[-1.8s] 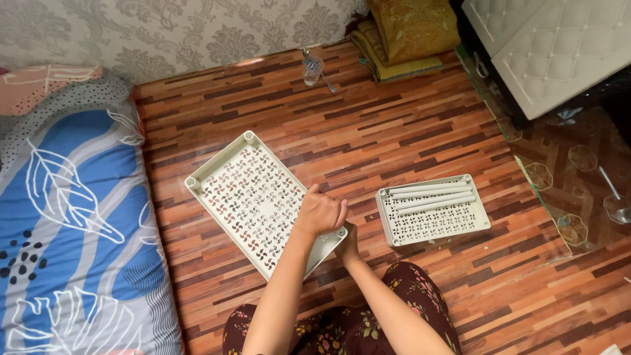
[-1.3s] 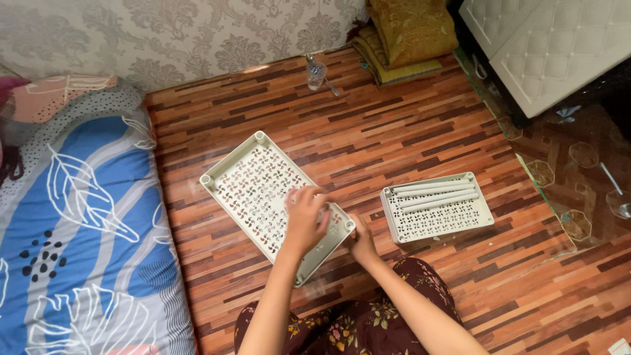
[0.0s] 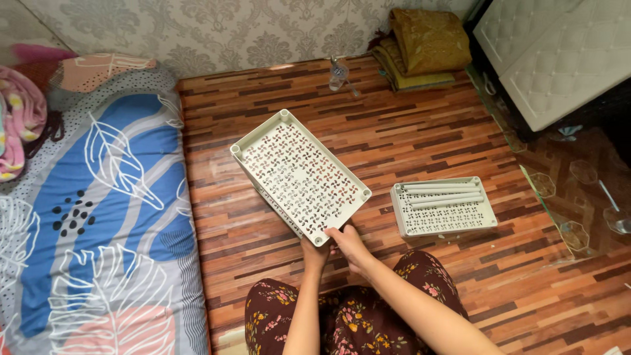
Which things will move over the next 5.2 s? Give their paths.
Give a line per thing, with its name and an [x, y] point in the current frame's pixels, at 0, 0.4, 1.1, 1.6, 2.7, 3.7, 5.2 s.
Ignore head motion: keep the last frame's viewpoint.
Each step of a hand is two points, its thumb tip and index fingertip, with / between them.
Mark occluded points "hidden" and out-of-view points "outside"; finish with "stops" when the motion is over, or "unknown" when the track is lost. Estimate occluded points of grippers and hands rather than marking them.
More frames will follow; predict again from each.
left hand: [327, 231]/[324, 224] [330, 226]/[326, 220] [332, 236]/[322, 222] [332, 237]/[314, 221] [327, 237]/[320, 227] [320, 250]/[307, 223] [241, 153]/[242, 154]
right hand: [327, 230]/[324, 232] [325, 232]/[321, 229] [314, 252]/[294, 239] [320, 255]/[301, 241] [318, 258]/[314, 246] [336, 174]/[335, 180] [337, 175]/[339, 176]

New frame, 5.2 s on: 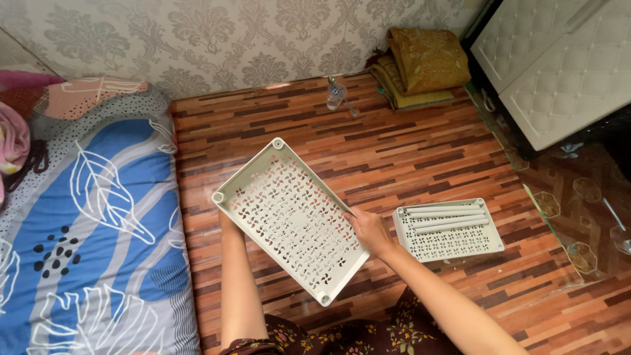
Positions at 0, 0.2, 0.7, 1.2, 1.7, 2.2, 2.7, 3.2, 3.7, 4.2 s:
white perforated plastic tray: [292, 219] [292, 220] [298, 221] [297, 226] [296, 224] [298, 219] [286, 228] [269, 236] [267, 233] [274, 232]
left hand: [240, 188]/[241, 188] [241, 188]/[241, 188] [311, 305]/[312, 275] [321, 277]/[321, 265] [326, 276]/[326, 267] [325, 273]/[327, 264] [330, 276]/[333, 263] stops
right hand: [345, 215]/[347, 215] [344, 216]/[350, 221] [345, 213]/[351, 220] [343, 216]/[349, 221] [341, 214]/[344, 215] [343, 214]/[346, 217] [332, 213]/[328, 210] [310, 214]/[305, 208] [312, 206]/[305, 200] [318, 209]/[312, 203]

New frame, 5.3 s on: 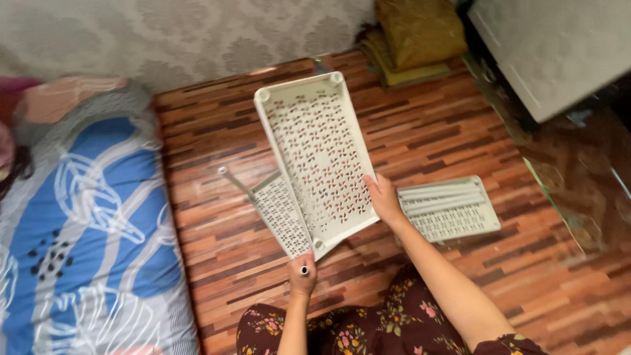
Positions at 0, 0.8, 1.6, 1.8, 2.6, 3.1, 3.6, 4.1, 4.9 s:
white perforated plastic tray: [319, 162] [447, 198] [446, 202] [451, 198] [439, 203] stops
white perforated tray with legs: [290, 213] [290, 213] [290, 213] [290, 213] [277, 209] [272, 195] [273, 201] stops
white plastic tube leg: [351, 231] [351, 231] [351, 231] [351, 231] [330, 217] [318, 201] [317, 207] stops
white plastic tube leg: [304, 268] [301, 263] [306, 265] [302, 266] [278, 258] [269, 246] stops
left hand: [310, 253]/[311, 266] [301, 248]/[304, 268] [305, 249]/[307, 270] [302, 251]/[305, 271] [286, 252]/[281, 254] [303, 241]/[301, 228] [301, 236]/[299, 224] [300, 236]/[301, 223] [298, 240]/[301, 223]
right hand: [366, 176]/[363, 178] [448, 230]/[443, 235] [421, 230]/[430, 234] [418, 227]/[426, 227] [322, 213]/[323, 218] [307, 192]/[310, 199] [305, 192]/[309, 208] [306, 194]/[310, 207] [302, 197]/[311, 211]

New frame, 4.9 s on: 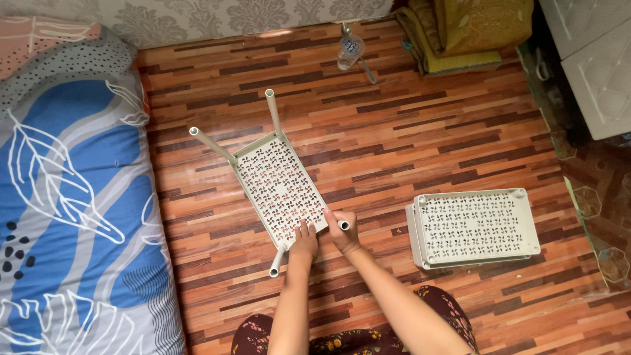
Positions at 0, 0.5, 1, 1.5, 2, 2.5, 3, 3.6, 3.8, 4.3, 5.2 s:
white plastic tube leg: [339, 225] [343, 222] [343, 221] [343, 222] [339, 225] [340, 222] [341, 221] [339, 223] [345, 218] [340, 223] [350, 216]

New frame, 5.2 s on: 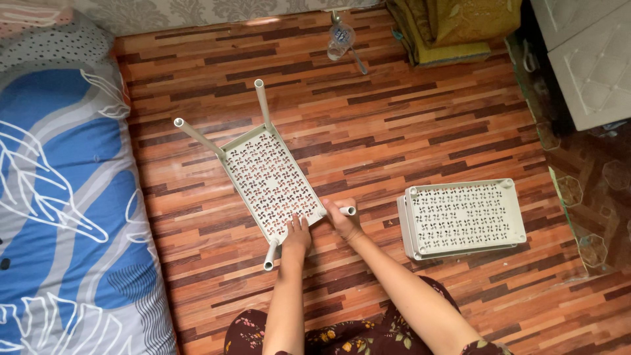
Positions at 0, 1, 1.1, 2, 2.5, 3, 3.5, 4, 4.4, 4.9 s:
white plastic tube leg: [341, 210] [340, 217] [339, 219] [335, 210] [341, 222] [351, 208] [380, 207] [469, 208] [476, 199] [460, 192]
left hand: [301, 234]/[302, 216] [300, 237]/[303, 216] [302, 234]/[303, 215] [301, 237]/[302, 215] [301, 236]/[303, 214] [300, 233]/[301, 216] [298, 234]/[302, 216] [308, 244]/[301, 218] [308, 248]/[299, 221] [314, 244]/[303, 218]
right hand: [326, 201]/[333, 221] [327, 208]/[333, 215] [323, 209]/[328, 218] [319, 204]/[329, 220] [325, 215]/[335, 228] [338, 205]/[336, 218] [361, 209]/[374, 224] [430, 215]/[442, 221] [431, 216]/[445, 200] [435, 197]/[429, 194]

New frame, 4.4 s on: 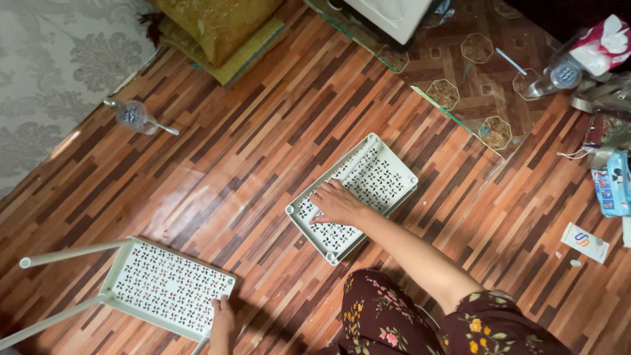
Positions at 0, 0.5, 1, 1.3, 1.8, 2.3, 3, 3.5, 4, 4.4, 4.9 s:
white perforated tray with legs: [172, 287] [174, 282] [173, 287] [171, 286] [135, 331] [150, 323] [176, 291] [182, 319] [203, 298] stops
white plastic tube leg: [345, 177] [340, 171] [333, 170] stops
white plastic tube leg: [200, 346] [200, 346] [200, 346] [200, 346] [200, 346] [211, 341] [262, 265] [258, 264] [259, 265] [264, 265] [269, 255]
left hand: [241, 309]/[220, 289] [244, 302]/[222, 284] [246, 297]/[225, 283] [241, 306]/[225, 290] [213, 351]/[206, 345] [211, 354]/[211, 343] [211, 309]/[204, 293] [224, 325]/[219, 313] [226, 328]/[224, 308] stops
right hand: [312, 223]/[317, 199] [317, 194]/[313, 193] [318, 195]/[312, 191] [295, 227]/[288, 221] outside outside [218, 295]/[224, 306] [207, 293]/[228, 306] [205, 293]/[223, 304] [222, 285]/[225, 298] [222, 274]/[237, 289]

